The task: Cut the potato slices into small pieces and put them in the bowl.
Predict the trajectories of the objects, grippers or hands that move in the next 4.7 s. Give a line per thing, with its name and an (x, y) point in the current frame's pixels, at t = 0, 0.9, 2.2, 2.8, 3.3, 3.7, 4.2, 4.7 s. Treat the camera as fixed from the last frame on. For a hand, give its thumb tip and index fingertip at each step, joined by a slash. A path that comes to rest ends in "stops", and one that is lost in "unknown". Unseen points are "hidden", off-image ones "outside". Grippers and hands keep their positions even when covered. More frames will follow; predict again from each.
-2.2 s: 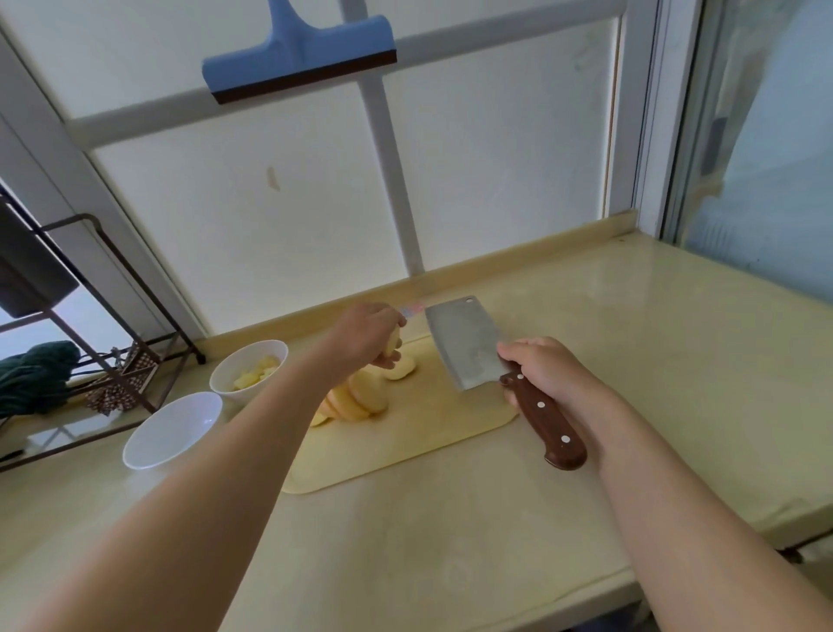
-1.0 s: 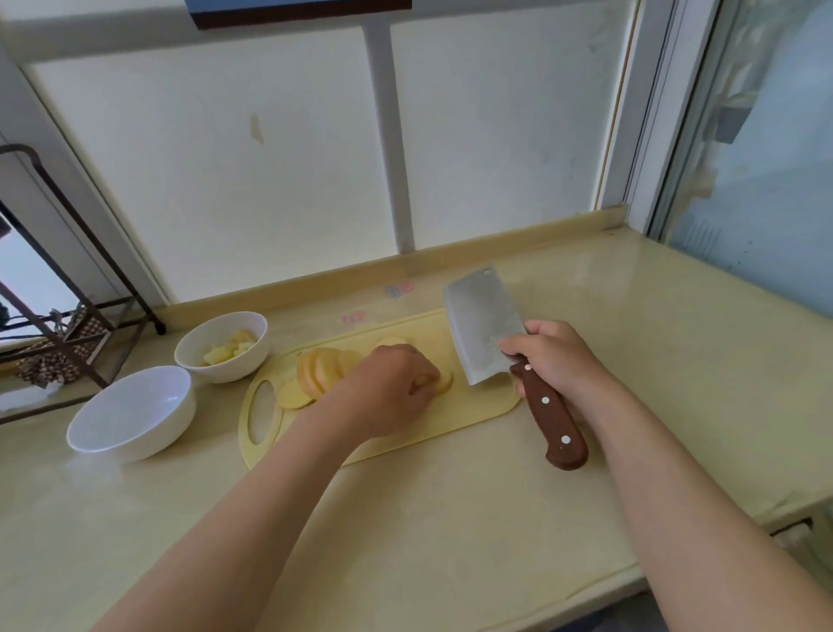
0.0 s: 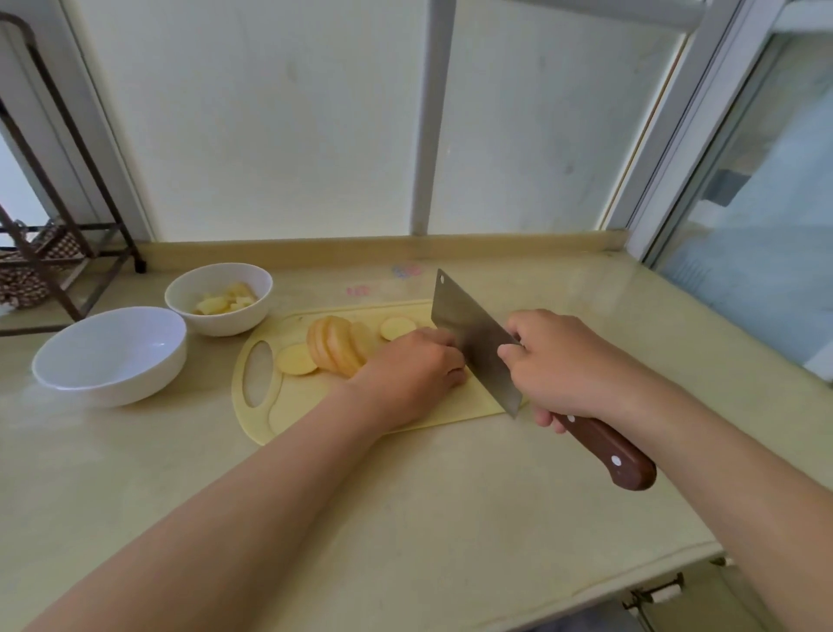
cleaver with brown wooden handle: (493, 360) (473, 340) (474, 360) (487, 347) (479, 360) (465, 361) (528, 346) (520, 365)
round yellow potato slice: (462, 367) (461, 367) hidden (451, 362) (444, 368) (447, 364) (449, 359) (455, 360)
left hand: (461, 371)/(451, 375) (450, 369)/(451, 377) (451, 364)/(454, 369) (428, 357)/(425, 372) (434, 356)/(428, 370) (435, 361)/(433, 368) (431, 353)/(424, 362) (462, 368)/(448, 338)
right hand: (510, 346)/(513, 357) (497, 344)/(489, 347) (497, 362)/(491, 371) (500, 333)/(500, 351) (491, 347)/(495, 371) (489, 365)/(488, 376) (552, 339)/(538, 335) (534, 347)/(521, 341)

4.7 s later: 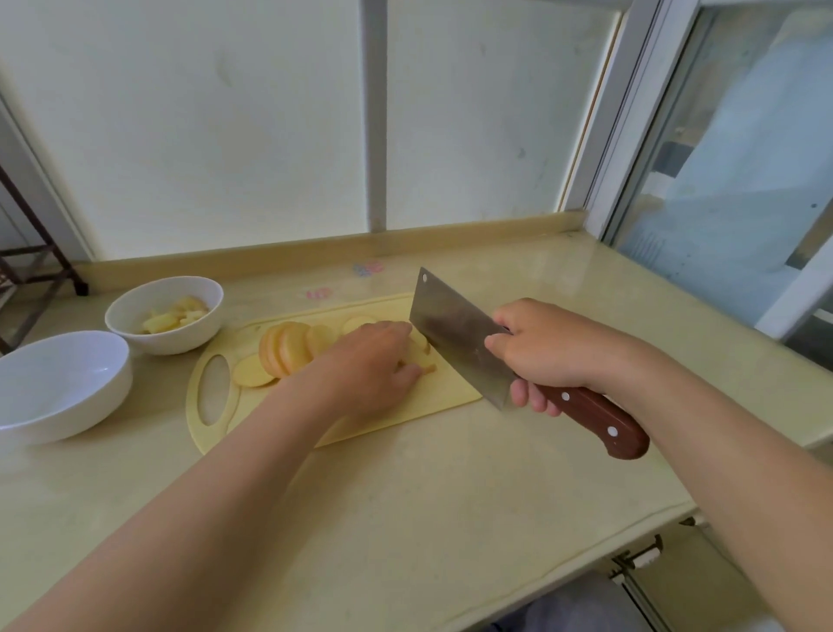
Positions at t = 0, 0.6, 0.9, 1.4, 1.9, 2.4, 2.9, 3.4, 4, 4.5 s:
cleaver with brown wooden handle: (482, 353) (485, 358) (483, 361) (467, 351) (467, 355) (463, 360) (461, 356) stops
left hand: (425, 362)/(411, 334) (429, 359)/(423, 338) (425, 359)/(416, 359) (431, 351)/(423, 347) (431, 350)/(418, 357) (408, 357)/(424, 339) (429, 356)/(418, 361) (410, 356)/(415, 353) (401, 356)/(411, 356) (417, 361)/(410, 367)
right hand: (493, 335)/(482, 329) (500, 341)/(488, 338) (494, 348)/(486, 349) (478, 335)/(469, 323) (482, 342)/(474, 331) (488, 366)/(471, 352) (483, 360)/(459, 352) (481, 351)/(456, 336) (476, 353)/(455, 350) (479, 353)/(457, 346)

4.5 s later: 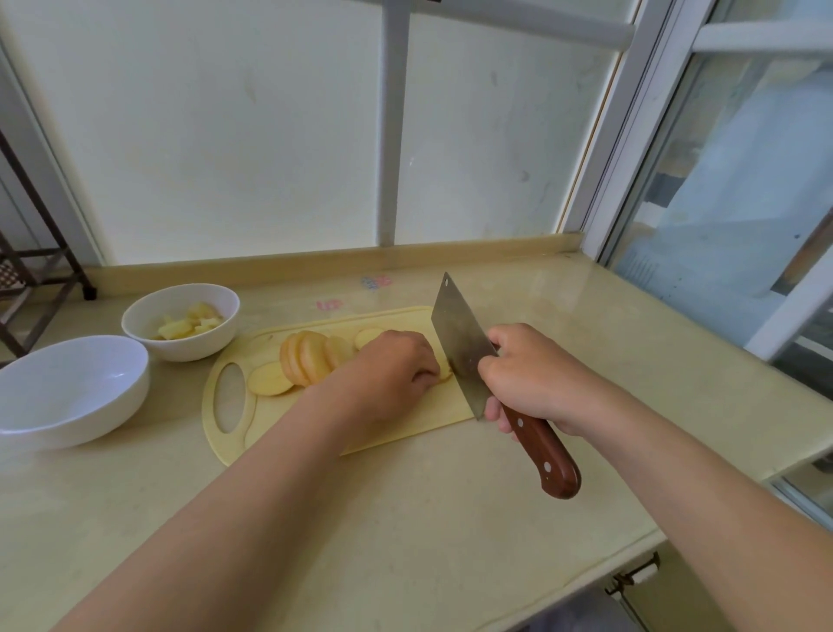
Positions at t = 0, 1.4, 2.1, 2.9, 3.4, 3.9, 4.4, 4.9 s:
cleaver with brown wooden handle: (474, 365) (441, 351) (451, 371) (431, 360) (465, 356) (516, 388) (481, 391) (474, 397)
left hand: (430, 373)/(422, 379) (411, 374)/(412, 388) (407, 371)/(405, 380) (411, 370)/(409, 380) (397, 339)/(412, 347) (407, 367)/(403, 363) (424, 367)/(419, 334) (424, 371)/(421, 357)
right hand: (495, 366)/(472, 359) (460, 350)/(459, 360) (486, 384)/(475, 392) (453, 363)/(450, 370) (490, 358)/(475, 363) (533, 393)/(532, 407) (486, 371)/(514, 400) (481, 377)/(517, 409)

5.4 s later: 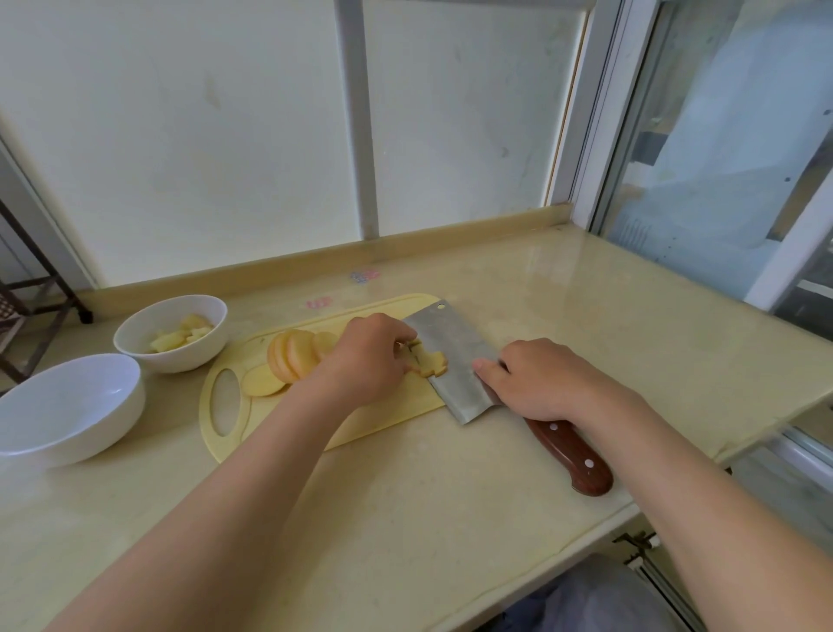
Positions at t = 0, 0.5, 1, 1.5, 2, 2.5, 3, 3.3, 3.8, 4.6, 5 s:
cleaver with brown wooden handle: (470, 377) (476, 376) (476, 377) (477, 379) (479, 377) (486, 369) (447, 338) (315, 344) (230, 340) (275, 347) (346, 307)
round yellow potato slice: (428, 360) (431, 360) (433, 363) (431, 364) (435, 364) (439, 352) (401, 318) (261, 320) (184, 316) (177, 333) hidden
left hand: (401, 356)/(411, 341) (402, 357)/(399, 356) (399, 353)/(406, 341) (396, 351)/(401, 344) (416, 357)/(407, 356) (409, 335)/(411, 337) (408, 321)/(358, 246) (287, 337)/(220, 254) (212, 320)/(147, 268) (159, 307)/(145, 302) (202, 285)/(204, 282)
right hand: (473, 355)/(512, 385) (482, 356)/(527, 380) (482, 360)/(523, 382) (481, 361)/(522, 382) (483, 359)/(521, 384) (487, 351)/(510, 381) (455, 324)/(479, 349) (330, 326)/(345, 354) (247, 330)/(262, 340) (286, 322)/(306, 318) (353, 291)/(368, 322)

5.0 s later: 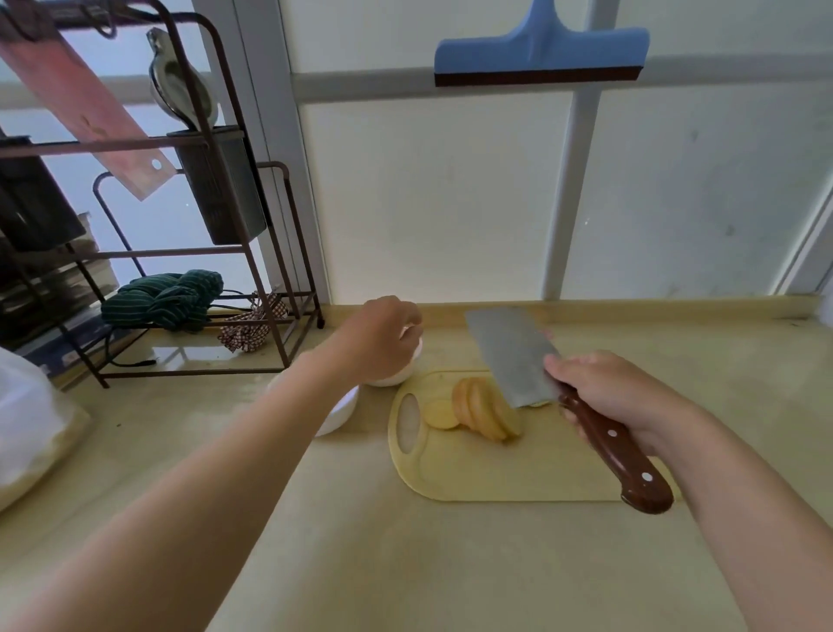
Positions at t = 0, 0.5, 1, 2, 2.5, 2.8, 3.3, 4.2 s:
cleaver with brown wooden handle: (534, 373) (618, 411) (644, 412) (646, 418) (649, 419) (652, 422) (628, 423) (610, 415)
round yellow potato slice: (535, 401) (535, 401) (560, 406) (586, 437) (597, 434) (599, 436) (596, 440) (596, 442)
left hand: (417, 325)/(415, 322) (530, 393)/(526, 364) (567, 408)/(566, 383) (577, 431)/(573, 437) (591, 435)/(582, 441) (592, 438)/(588, 445) (594, 437)/(591, 442) (581, 440)/(576, 449)
right hand: (543, 359)/(553, 393) (635, 401)/(641, 425) (657, 403)/(658, 423) (660, 426)/(664, 428) (668, 432)/(675, 428) (670, 420)/(654, 419) (653, 418)/(635, 415) (640, 422)/(620, 415)

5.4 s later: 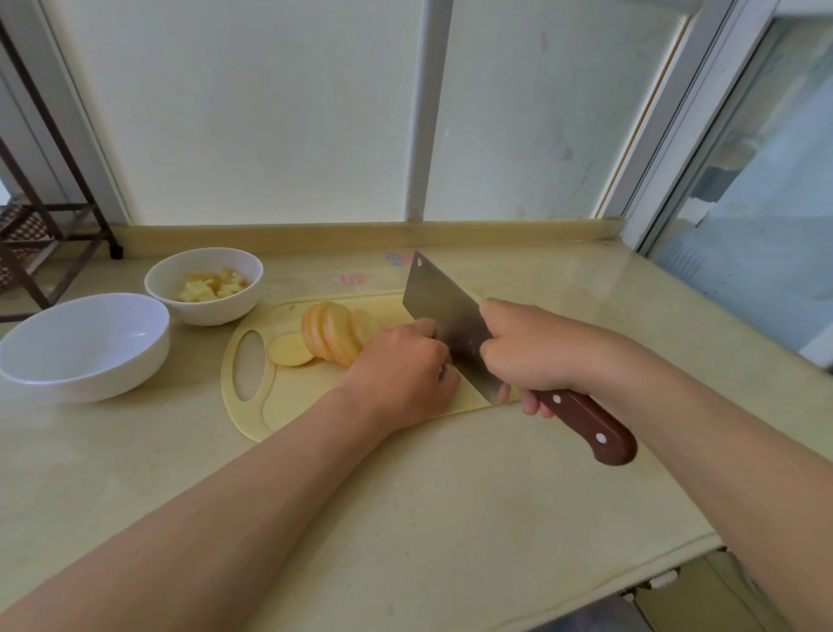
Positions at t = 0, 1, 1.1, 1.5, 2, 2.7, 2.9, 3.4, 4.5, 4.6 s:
cleaver with brown wooden handle: (474, 347) (520, 342) (510, 344) (495, 354) (495, 350) (516, 335) (529, 321) (538, 313) (519, 328) (518, 327)
left hand: (448, 359)/(434, 377) (439, 355)/(422, 369) (442, 354)/(422, 368) (457, 352)/(434, 350) (466, 350)/(462, 356) (467, 352)/(457, 364) (475, 360)/(461, 369) (475, 350)/(444, 344) (466, 346)/(442, 357) (468, 347)/(443, 357)
right hand: (501, 349)/(490, 346) (533, 347)/(521, 347) (519, 348)/(514, 347) (498, 353)/(502, 358) (502, 348)/(502, 355) (519, 331)/(516, 335) (530, 316)/(525, 322) (540, 303)/(538, 315) (533, 310)/(542, 319) (534, 310)/(542, 321)

